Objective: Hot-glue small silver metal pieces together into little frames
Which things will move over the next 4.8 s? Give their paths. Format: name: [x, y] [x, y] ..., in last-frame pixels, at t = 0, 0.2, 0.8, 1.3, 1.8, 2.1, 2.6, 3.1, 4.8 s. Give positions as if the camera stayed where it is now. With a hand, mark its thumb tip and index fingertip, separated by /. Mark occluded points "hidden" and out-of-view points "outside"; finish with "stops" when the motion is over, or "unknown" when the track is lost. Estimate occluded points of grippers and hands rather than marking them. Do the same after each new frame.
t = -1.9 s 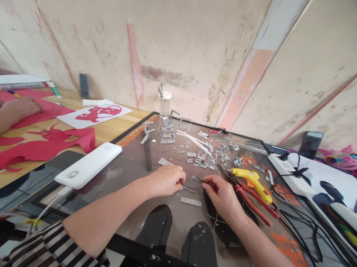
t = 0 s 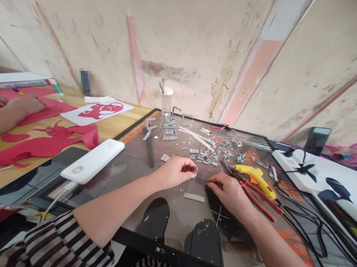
yellow hot glue gun: [255, 174] [255, 174] [255, 174] [255, 174] [255, 174] [255, 174] [255, 174] [255, 174] [270, 155]
small silver metal strip: [195, 171] [195, 172] [193, 174] [193, 177] [192, 176] [192, 176] [192, 176] [192, 175] [192, 179]
left hand: [195, 175]/[197, 175] [194, 176]/[196, 176] [193, 179]/[197, 174] [189, 182]/[195, 179] [188, 181]/[195, 177] [190, 181]/[194, 177] [191, 181]/[194, 178] [191, 180]/[194, 175] [188, 180]/[187, 181]
right hand: [211, 183]/[208, 185] [211, 185]/[208, 187] [208, 187]/[205, 187] [210, 185]/[205, 184] [206, 181]/[203, 180] [205, 181]/[201, 180] [204, 181]/[200, 179] [204, 182]/[199, 178] [266, 169]/[267, 165]

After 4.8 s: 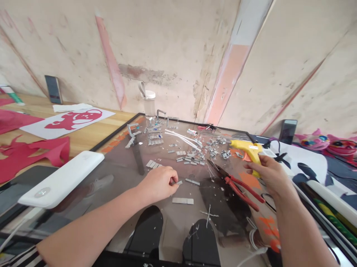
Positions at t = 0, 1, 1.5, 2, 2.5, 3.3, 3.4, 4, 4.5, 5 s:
yellow hot glue gun: [249, 149] [215, 171] [212, 174] [211, 174] [210, 174] [212, 175] [212, 175] [213, 176] [208, 176] [207, 176]
right hand: [247, 163]/[248, 159] [215, 180]/[213, 179] [212, 182]/[210, 180] [210, 181]/[208, 179] [210, 182]/[208, 180] [213, 183]/[208, 179] [213, 184]/[208, 179] [215, 184]/[211, 181] [209, 184]/[206, 182] [207, 184]/[204, 181]

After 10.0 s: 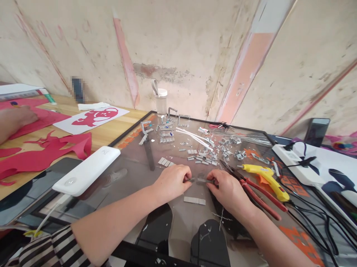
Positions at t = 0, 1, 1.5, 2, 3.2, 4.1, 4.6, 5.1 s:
left hand: [188, 182]/[188, 181] [191, 182]/[189, 181] [197, 185]/[191, 182] [192, 181]/[192, 181] [194, 183]/[192, 183] [191, 175]/[190, 178] [186, 169]/[193, 171] [185, 169]/[189, 173]
right hand: [212, 183]/[209, 182] [207, 183]/[204, 183] [206, 182]/[202, 181] [206, 179]/[197, 177] [203, 179]/[196, 177] [215, 180]/[216, 184] [214, 180]/[213, 184] [214, 179]/[212, 183]

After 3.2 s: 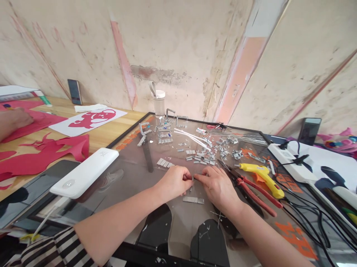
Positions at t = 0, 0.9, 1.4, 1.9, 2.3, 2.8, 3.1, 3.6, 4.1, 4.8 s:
clump of silver metal pieces: [238, 154] [238, 154] [238, 154] [238, 154] [238, 154] [238, 154] [238, 154] [238, 154] [235, 152] [211, 161]
left hand: [193, 183]/[191, 183] [189, 174]/[189, 178] [184, 169]/[191, 171] [184, 169]/[188, 173] [185, 166]/[187, 173] [186, 163]/[185, 171] [188, 166]/[178, 174] [189, 167]/[179, 175] [189, 168]/[182, 177] [211, 175]/[206, 158]
right hand: [202, 179]/[194, 177] [213, 179]/[214, 183] [212, 179]/[211, 183] [212, 178]/[210, 182] [213, 175]/[210, 178] [213, 175]/[210, 179] [212, 175]/[209, 179] [231, 165]/[225, 166] [239, 156]/[229, 151] [219, 161]/[212, 155]

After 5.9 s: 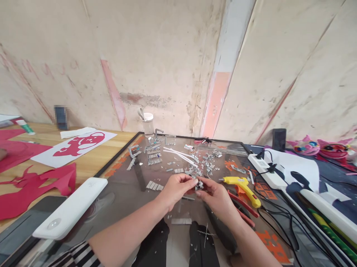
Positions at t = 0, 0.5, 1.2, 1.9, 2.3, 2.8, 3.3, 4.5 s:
clump of silver metal pieces: [198, 184] [203, 169] [203, 167] [198, 163] [201, 162] [200, 162] [201, 164] [204, 162]
left hand: [199, 181]/[196, 183] [206, 168]/[199, 166] [205, 162]/[202, 164] [200, 158]/[196, 156] [201, 162]/[200, 158] [200, 160]/[199, 158] [203, 161]/[200, 158] [204, 161]/[201, 159]
right hand: [197, 192]/[195, 178] [202, 172]/[202, 165] [207, 168]/[207, 164] [201, 161]/[203, 163] [203, 162]/[204, 162] [204, 163]/[204, 160] [204, 164]/[203, 164] [207, 163]/[206, 165]

